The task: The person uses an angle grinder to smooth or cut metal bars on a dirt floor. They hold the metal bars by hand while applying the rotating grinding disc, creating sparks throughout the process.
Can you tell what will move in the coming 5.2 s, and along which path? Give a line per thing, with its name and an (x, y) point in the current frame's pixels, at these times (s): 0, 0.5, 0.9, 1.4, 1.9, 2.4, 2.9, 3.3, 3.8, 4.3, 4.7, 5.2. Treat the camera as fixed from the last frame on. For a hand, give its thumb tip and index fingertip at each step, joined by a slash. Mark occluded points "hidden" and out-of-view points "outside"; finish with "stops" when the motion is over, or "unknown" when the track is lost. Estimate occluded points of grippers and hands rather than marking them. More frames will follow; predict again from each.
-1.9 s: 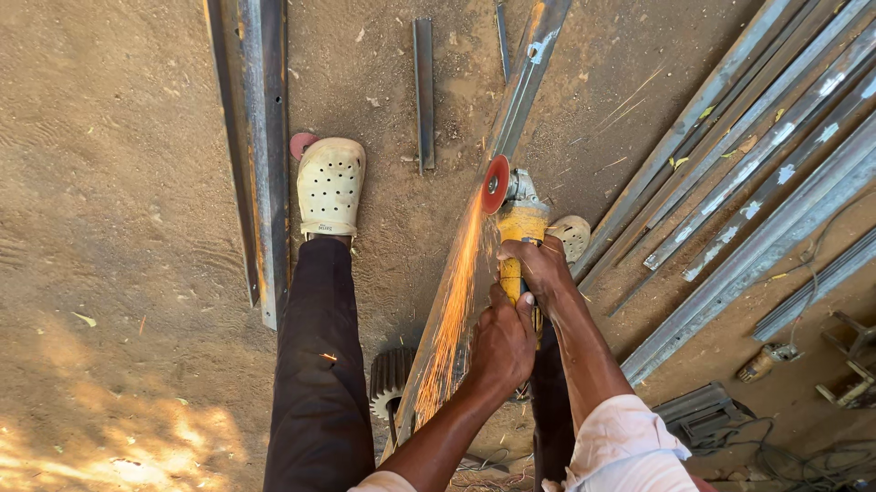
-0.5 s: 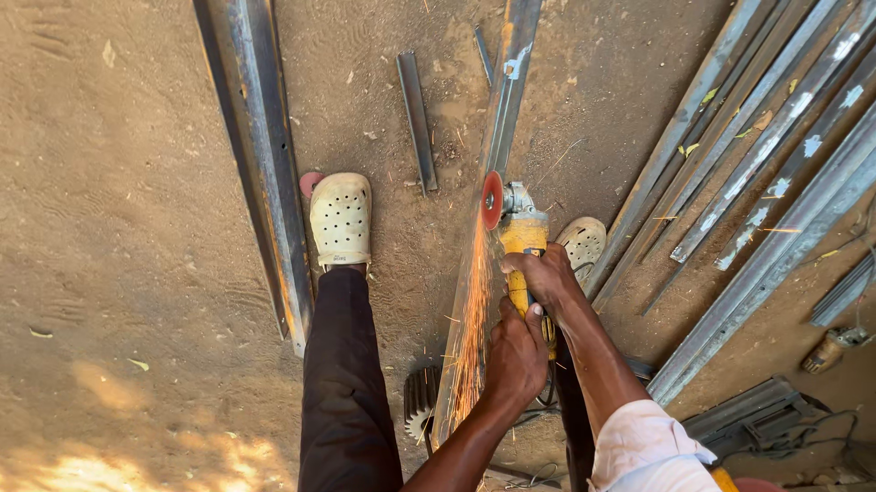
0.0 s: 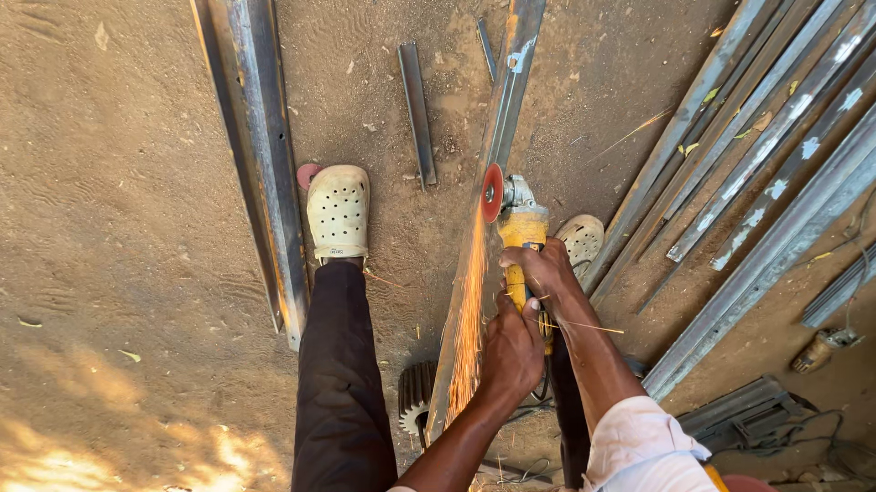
yellow angle grinder: (521, 231) (527, 233) (530, 230) (528, 228) (536, 210) (530, 228) stops
left hand: (531, 297)/(499, 288) (536, 299)/(515, 295) (534, 296)/(507, 290) (532, 297)/(506, 291) (536, 278)/(523, 282) (536, 293)/(509, 285) (528, 296)/(507, 291) (532, 295)/(517, 295) (531, 294)/(505, 288) stops
right hand: (506, 260)/(506, 256) (511, 278)/(518, 252) (513, 274)/(517, 260) (514, 268)/(517, 257) (519, 253)/(523, 241) (515, 268)/(516, 259) stops

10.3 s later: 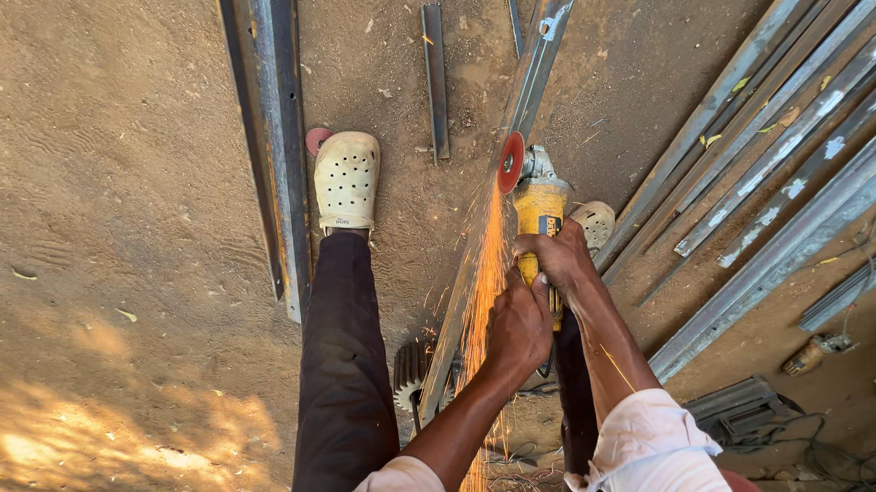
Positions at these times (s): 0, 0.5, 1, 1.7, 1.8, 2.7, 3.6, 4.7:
yellow angle grinder: (539, 209) (539, 210) (539, 209) (539, 211) (538, 211) (537, 213) (556, 174) (585, 129)
long steel angle bar with a white paint mark: (486, 205) (486, 205) (486, 205) (486, 205) (486, 205) (486, 205) (499, 192) (514, 161)
left hand: (541, 275)/(522, 275) (539, 278)/(520, 281) (541, 274)/(520, 276) (542, 276)/(521, 277) (539, 276)/(520, 277) (535, 286)/(511, 275) (496, 225)/(478, 219) (490, 216)/(476, 209)
right hand: (520, 250)/(528, 238) (520, 249)/(526, 237) (520, 251)/(527, 241) (521, 251)/(530, 239) (520, 252)/(528, 240) (516, 250)/(523, 241) (531, 211)/(535, 202) (556, 171)/(561, 157)

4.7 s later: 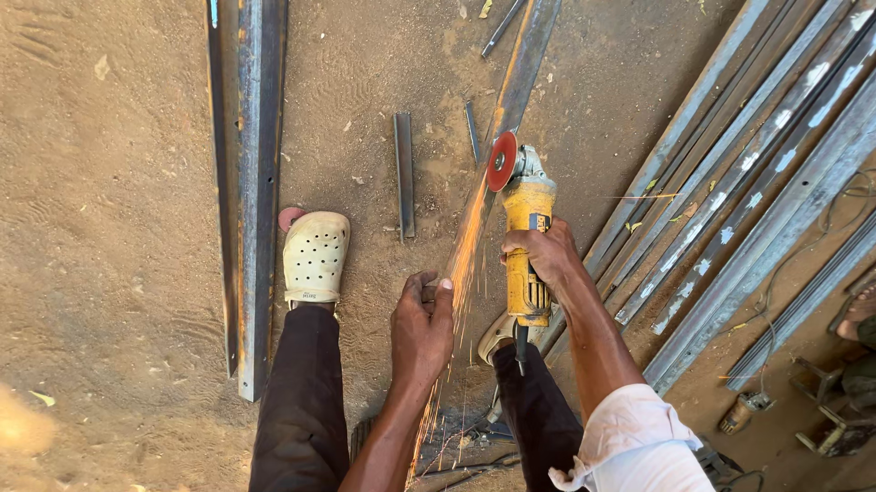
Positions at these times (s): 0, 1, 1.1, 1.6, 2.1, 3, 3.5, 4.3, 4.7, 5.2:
yellow angle grinder: (528, 210) (509, 266) (509, 271) (502, 281) (500, 277) (494, 282) stops
long steel angle bar with a white paint mark: (468, 235) (461, 260) (460, 262) (456, 267) stops
left hand: (447, 286)/(434, 278) (451, 286)/(442, 279) (452, 286)/(442, 279) (462, 300)/(453, 298) (498, 338)/(489, 350) (497, 350)/(484, 358) (496, 351)/(481, 350) (495, 355)/(490, 358) (495, 350)/(479, 346) (491, 356)/(473, 353)
right hand: (505, 245)/(509, 233) (492, 302)/(498, 289) (492, 306)/(496, 293) (487, 318)/(485, 308) (481, 309)/(483, 299) (473, 312)/(478, 301) (476, 311)/(477, 301) (477, 320)/(480, 309) (476, 309)/(480, 302) (474, 316)/(478, 306)

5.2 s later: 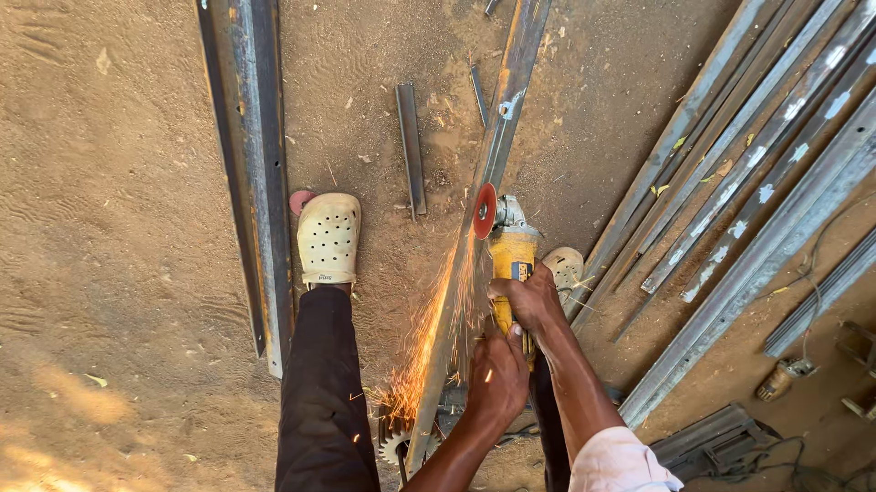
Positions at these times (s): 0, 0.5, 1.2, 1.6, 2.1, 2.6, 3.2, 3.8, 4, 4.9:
yellow angle grinder: (513, 256) (515, 248) (519, 248) (530, 215) (547, 183) (548, 183) (535, 214) (525, 244) (523, 247) (516, 253)
left hand: (514, 330)/(497, 326) (511, 321)/(495, 311) (518, 318)/(505, 316) (528, 299)/(523, 296) (545, 288)/(522, 275) (549, 288)/(524, 277) (535, 297)/(523, 292) (524, 307)/(508, 302) (523, 315)/(512, 313) (517, 320)/(498, 309)
right hand: (496, 290)/(500, 280) (496, 283)/(501, 272) (500, 278)/(505, 267) (511, 252)/(517, 239) (528, 221)/(531, 212) (527, 219)/(531, 211) (517, 251)/(526, 239) (509, 279)/(513, 269) (506, 281)/(509, 271) (498, 289)/(504, 276)

